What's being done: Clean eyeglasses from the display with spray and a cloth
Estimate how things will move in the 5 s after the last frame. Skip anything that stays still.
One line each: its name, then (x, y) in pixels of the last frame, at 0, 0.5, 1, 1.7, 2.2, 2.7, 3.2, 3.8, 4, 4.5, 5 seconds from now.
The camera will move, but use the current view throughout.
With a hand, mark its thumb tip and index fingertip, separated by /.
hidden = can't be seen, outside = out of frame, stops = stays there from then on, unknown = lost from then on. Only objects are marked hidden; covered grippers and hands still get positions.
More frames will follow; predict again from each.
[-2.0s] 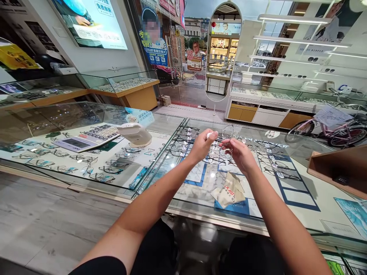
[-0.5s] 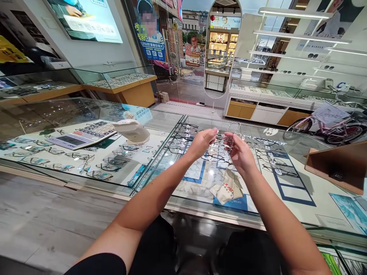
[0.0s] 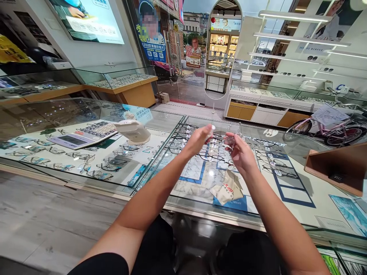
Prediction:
small white spray bottle: (212, 131) (158, 114) (158, 122) (159, 124) stops
thin clear-framed eyeglasses: (230, 140) (236, 136) (235, 136) (236, 135) (250, 133) (249, 133) (252, 132) (250, 132) (249, 131) (243, 136) (244, 138)
cream cleaning cloth: (228, 189) (228, 189) (228, 189) (228, 189) (228, 189) (234, 187) (219, 147) (220, 155) (223, 149) (217, 144) (221, 152)
left hand: (210, 123)/(209, 139) (167, 113)/(166, 116) (163, 128)/(158, 123) (171, 124)/(152, 115) (235, 154)/(221, 162) (228, 190)/(230, 185) (213, 150)/(223, 144) (226, 155)/(227, 152) (222, 144)/(222, 143) (222, 136)/(217, 137) (217, 136)/(216, 140)
right hand: (233, 134)/(228, 134) (238, 133)/(233, 132) (237, 134)/(232, 133) (239, 133)/(233, 132) (253, 126)/(247, 126) (254, 126)/(248, 126) (257, 125)/(251, 125) (255, 126)/(248, 126) (255, 126)/(248, 126) (249, 133)/(241, 134) (250, 136)/(241, 138)

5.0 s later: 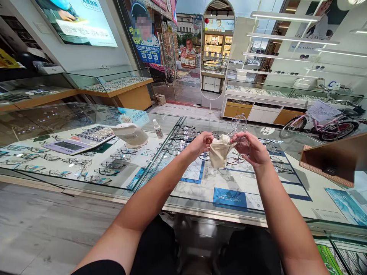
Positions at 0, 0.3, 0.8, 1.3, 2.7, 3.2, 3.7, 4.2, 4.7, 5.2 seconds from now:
thin clear-framed eyeglasses: (240, 137) (238, 140) (239, 139) (239, 137) (237, 137) (236, 136) (245, 135) (242, 137) (245, 135) (224, 139)
cream cleaning cloth: (219, 151) (221, 163) (218, 154) (218, 151) (222, 154) (223, 152) (220, 153) (229, 156) (225, 148) (215, 139)
left hand: (214, 136)/(214, 140) (228, 151)/(227, 148) (224, 138)/(218, 141) (223, 137)/(217, 139) (223, 141)/(219, 141) (225, 138)/(226, 150) (223, 137)/(221, 147) (225, 137)/(235, 150) (215, 129)/(229, 137) (207, 126)/(220, 125)
right hand: (246, 134)/(237, 136) (244, 139)/(235, 143) (246, 135)/(236, 138) (244, 135)/(235, 137) (242, 135)/(233, 136) (240, 134)/(232, 136) (251, 131)/(241, 133) (247, 134)/(237, 137) (249, 132)/(240, 135) (227, 140)/(220, 143)

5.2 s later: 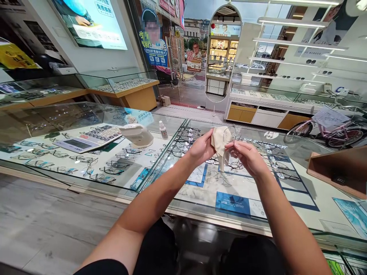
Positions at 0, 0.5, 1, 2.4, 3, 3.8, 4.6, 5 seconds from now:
thin clear-framed eyeglasses: (231, 143) (227, 148) (226, 147) (226, 150) (226, 150) (227, 146) (232, 141) (233, 155)
cream cleaning cloth: (221, 143) (219, 147) (217, 146) (227, 142) (223, 143) (225, 140) (215, 147) (217, 159)
left hand: (213, 129)/(227, 128) (218, 130)/(221, 137) (224, 133)/(216, 135) (227, 137)/(224, 145) (223, 134)/(223, 143) (226, 140)/(225, 141) (214, 127)/(217, 135) unknown
right hand: (233, 145)/(226, 147) (230, 145)/(223, 148) (228, 148)/(221, 151) (227, 150)/(219, 154) (226, 149)/(220, 155) (228, 147)/(223, 153) (237, 149)/(229, 155) (233, 171)/(239, 174)

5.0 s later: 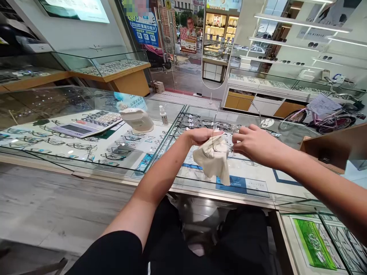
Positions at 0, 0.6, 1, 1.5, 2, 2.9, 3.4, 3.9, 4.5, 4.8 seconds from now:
thin clear-framed eyeglasses: (234, 136) (231, 139) (229, 139) (242, 135) (242, 115) (233, 115) (235, 118) (233, 119) stops
cream cleaning cloth: (218, 141) (221, 160) (226, 156) (229, 142) (237, 141) (224, 137) (225, 136) stops
right hand: (234, 150)/(239, 153) (239, 144)/(241, 149) (240, 142)/(243, 148) (243, 136)/(245, 141) (241, 116)/(234, 122) (230, 121)/(222, 120) (231, 123)/(224, 122) stops

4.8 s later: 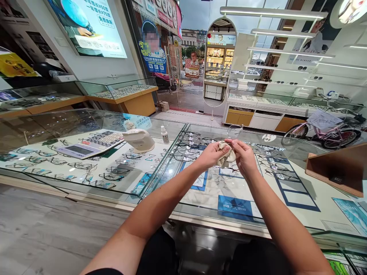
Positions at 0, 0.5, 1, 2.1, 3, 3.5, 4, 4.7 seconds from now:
thin clear-framed eyeglasses: (232, 141) (239, 140) (217, 171) (223, 162) (228, 157) (238, 141) (236, 144) (241, 142)
cream cleaning cloth: (226, 155) (220, 150) (225, 173) (221, 152) (213, 158) (194, 163) (175, 179) (168, 174)
left hand: (233, 147)/(230, 151) (219, 133)/(222, 140) (225, 149)/(226, 158) (229, 149)/(226, 149) (225, 138)/(216, 149) (192, 136)/(193, 145) (173, 155)/(166, 158) (232, 151)/(232, 140)
right hand: (232, 141)/(227, 142) (241, 135)/(237, 135) (231, 166)/(220, 167) (225, 156)/(224, 160) (231, 152)/(228, 156) (242, 146)/(237, 147) (242, 144)/(236, 144) (250, 138)/(246, 137)

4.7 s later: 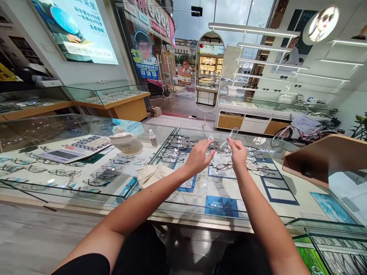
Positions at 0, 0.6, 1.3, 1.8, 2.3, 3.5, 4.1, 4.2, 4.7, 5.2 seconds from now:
thin clear-framed eyeglasses: (222, 143) (213, 145) (210, 145) (211, 147) (208, 144) (224, 150) stops
left hand: (214, 151)/(214, 142) (204, 144)/(202, 145) (210, 149)/(209, 150) (209, 148)/(207, 150) (198, 141)/(200, 138) (213, 158)/(211, 160) (211, 155)/(209, 158) stops
right hand: (230, 140)/(228, 138) (220, 144)/(219, 143) (210, 149)/(209, 151) (211, 149)/(211, 151) (212, 149)/(212, 152) (227, 150)/(227, 151) (229, 157)/(227, 158) (229, 158)/(228, 159) (229, 157)/(228, 158) (232, 160)/(231, 161)

